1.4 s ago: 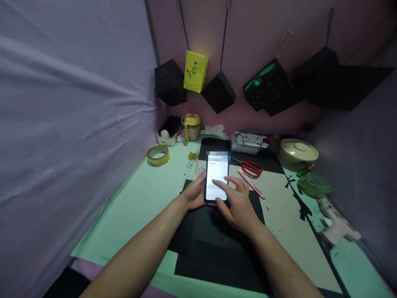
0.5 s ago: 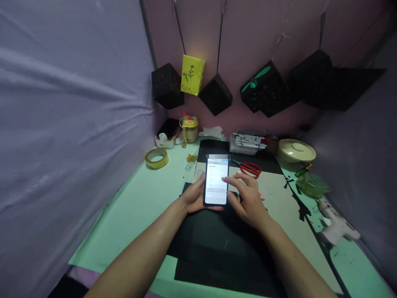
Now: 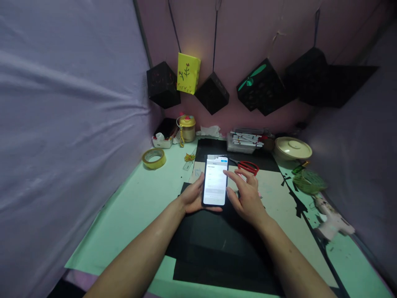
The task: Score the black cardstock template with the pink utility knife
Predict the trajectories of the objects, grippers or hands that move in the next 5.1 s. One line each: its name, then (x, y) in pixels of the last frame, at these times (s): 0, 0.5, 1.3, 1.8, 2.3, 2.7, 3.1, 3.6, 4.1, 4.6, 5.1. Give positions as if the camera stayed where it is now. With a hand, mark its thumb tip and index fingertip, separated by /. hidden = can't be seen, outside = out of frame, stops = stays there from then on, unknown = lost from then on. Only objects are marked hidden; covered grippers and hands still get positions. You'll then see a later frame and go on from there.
right hand: (229, 188)/(226, 173) (230, 192)/(225, 178) (229, 196)/(222, 186) (217, 203)/(210, 187) (228, 192)/(225, 178) (229, 190)/(227, 175) (231, 192)/(226, 179) (230, 192)/(225, 181) (230, 194)/(223, 183) (226, 199)/(219, 187) (225, 191)/(218, 178)

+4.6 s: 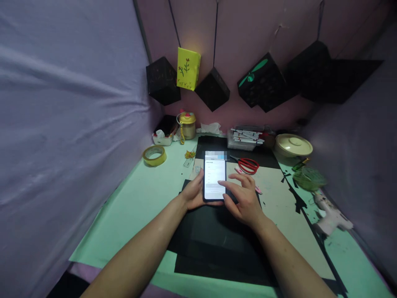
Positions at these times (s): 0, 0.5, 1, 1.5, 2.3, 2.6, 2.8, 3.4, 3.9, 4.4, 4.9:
right hand: (227, 195)/(220, 184) (225, 188)/(218, 175) (222, 192)/(214, 180) (224, 188)/(217, 177) (230, 185)/(224, 175) (229, 187)/(222, 178) (231, 187)/(224, 182) (231, 187)/(226, 182) (229, 187)/(224, 181) (226, 187)/(222, 178) (219, 192)/(216, 178)

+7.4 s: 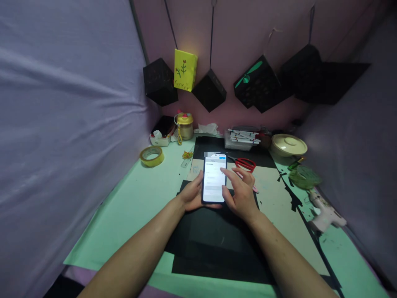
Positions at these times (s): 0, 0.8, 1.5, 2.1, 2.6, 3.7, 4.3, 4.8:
right hand: (225, 185)/(222, 170) (224, 190)/(217, 181) (225, 186)/(221, 174) (225, 185)/(223, 172) (225, 185)/(222, 173) (225, 188)/(221, 179) (221, 189)/(219, 175) (221, 191)/(217, 183)

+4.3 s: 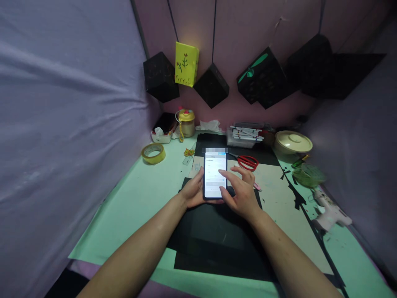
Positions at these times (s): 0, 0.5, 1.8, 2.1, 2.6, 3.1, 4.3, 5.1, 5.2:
right hand: (223, 186)/(221, 172) (223, 188)/(219, 181) (222, 189)/(219, 180) (220, 188)/(220, 172) (220, 189)/(218, 180) (224, 188)/(220, 179) (226, 182)/(228, 166) (224, 182)/(221, 168) (224, 182)/(222, 168)

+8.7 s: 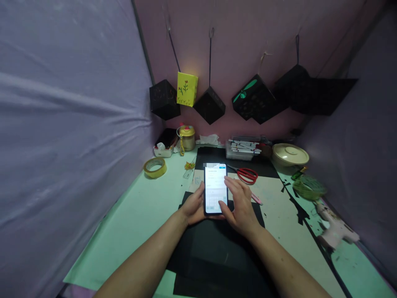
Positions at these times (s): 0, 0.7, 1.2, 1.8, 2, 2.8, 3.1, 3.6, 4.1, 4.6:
left hand: (204, 182)/(223, 186) (204, 182)/(224, 186) (204, 182)/(223, 186) (202, 180)/(221, 182) (202, 180)/(219, 182) (201, 179)/(217, 181) (200, 179)/(214, 179) (197, 177)/(206, 176) stops
right hand: (222, 202)/(225, 181) (223, 199)/(227, 180) (223, 200)/(226, 180) (224, 197)/(227, 179) (224, 197)/(226, 181) (226, 205)/(216, 195) stops

